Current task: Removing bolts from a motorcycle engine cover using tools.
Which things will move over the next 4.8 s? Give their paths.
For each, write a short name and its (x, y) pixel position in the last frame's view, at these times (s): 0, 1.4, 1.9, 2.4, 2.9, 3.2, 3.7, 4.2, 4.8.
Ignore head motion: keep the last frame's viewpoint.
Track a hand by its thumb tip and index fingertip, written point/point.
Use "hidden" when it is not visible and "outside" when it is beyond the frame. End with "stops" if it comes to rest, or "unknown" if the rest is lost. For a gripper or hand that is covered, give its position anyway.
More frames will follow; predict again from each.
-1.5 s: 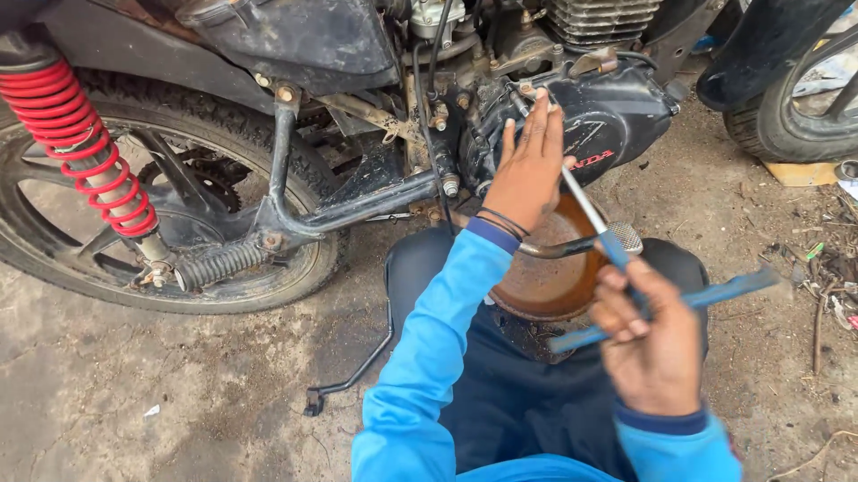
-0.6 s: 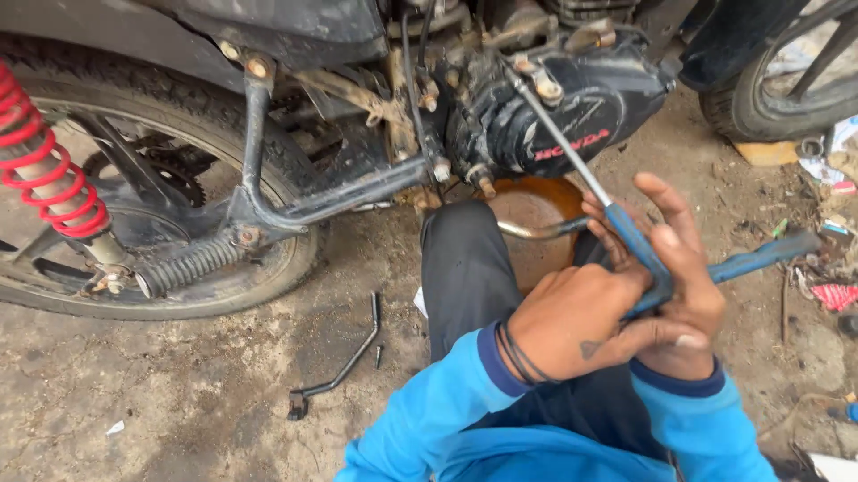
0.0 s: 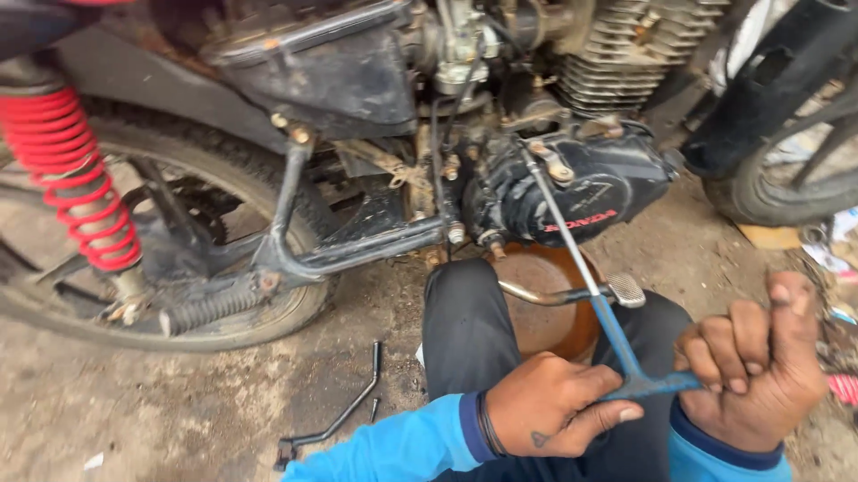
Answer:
blue T-handle socket wrench: (598, 297) (630, 293) (620, 284) (626, 308) (641, 303) (637, 303) (648, 326) (647, 325) (631, 322)
left hand: (632, 413)/(603, 405) (671, 349)/(688, 355) (643, 304)/(665, 317) (635, 305)/(669, 312) (636, 298)/(668, 307) (637, 297)/(663, 314) (642, 299)/(673, 317) (638, 293)/(667, 312) (620, 290)/(653, 311)
right hand: (801, 290)/(778, 295) (547, 386)/(551, 362) (607, 405)/(614, 390) (772, 446)/(756, 432) (651, 473)/outside (843, 451)/(740, 461) outside/(751, 438) outside outside

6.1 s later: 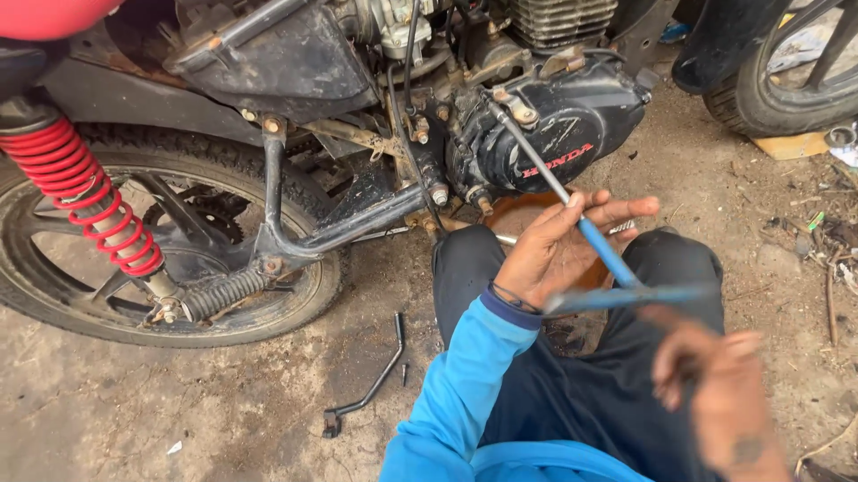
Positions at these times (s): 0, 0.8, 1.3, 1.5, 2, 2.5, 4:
blue T-handle socket wrench: (581, 221) (581, 240) (574, 240) (581, 241) (582, 235) (582, 252) (686, 159)
left hand: (578, 195)/(604, 208) (574, 205)/(599, 220) (567, 202)/(592, 210) (572, 202)/(597, 212) (573, 200)/(599, 211) (575, 210)/(601, 222) (749, 166)/(724, 120)
right hand: (757, 347)/(648, 343) (725, 362)/(627, 381) (741, 374)/(631, 348) (590, 431)/(565, 417) (752, 342)/(663, 320) (650, 362)/(658, 352) (737, 183)/(707, 189)

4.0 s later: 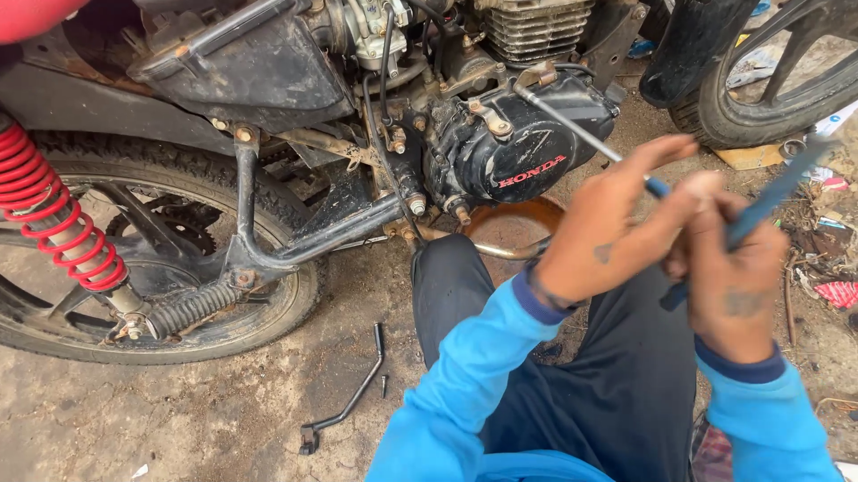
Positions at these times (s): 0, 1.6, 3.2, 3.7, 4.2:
blue T-handle socket wrench: (650, 183) (635, 121) hidden hidden (669, 225)
left hand: (705, 193)/(683, 147) (740, 121)/(754, 154) unknown

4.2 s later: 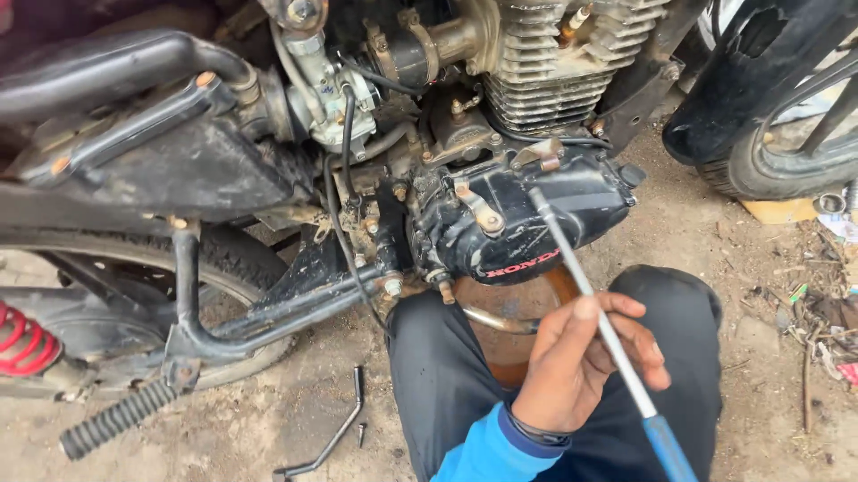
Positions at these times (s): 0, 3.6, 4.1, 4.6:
blue T-handle socket wrench: (652, 418) hidden (708, 379) (703, 372)

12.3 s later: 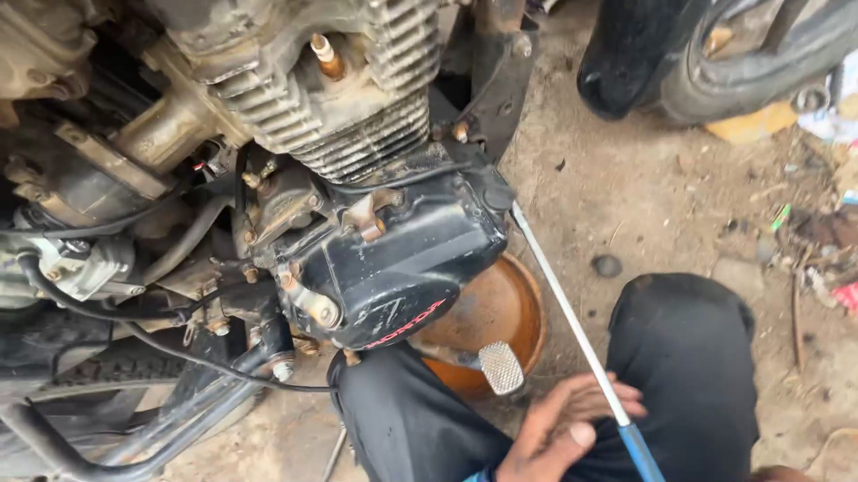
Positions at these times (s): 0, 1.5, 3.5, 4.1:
blue T-handle socket wrench: (626, 426) (599, 396) hidden hidden
left hand: (586, 422)/(608, 378) (597, 357)/(598, 372) unknown

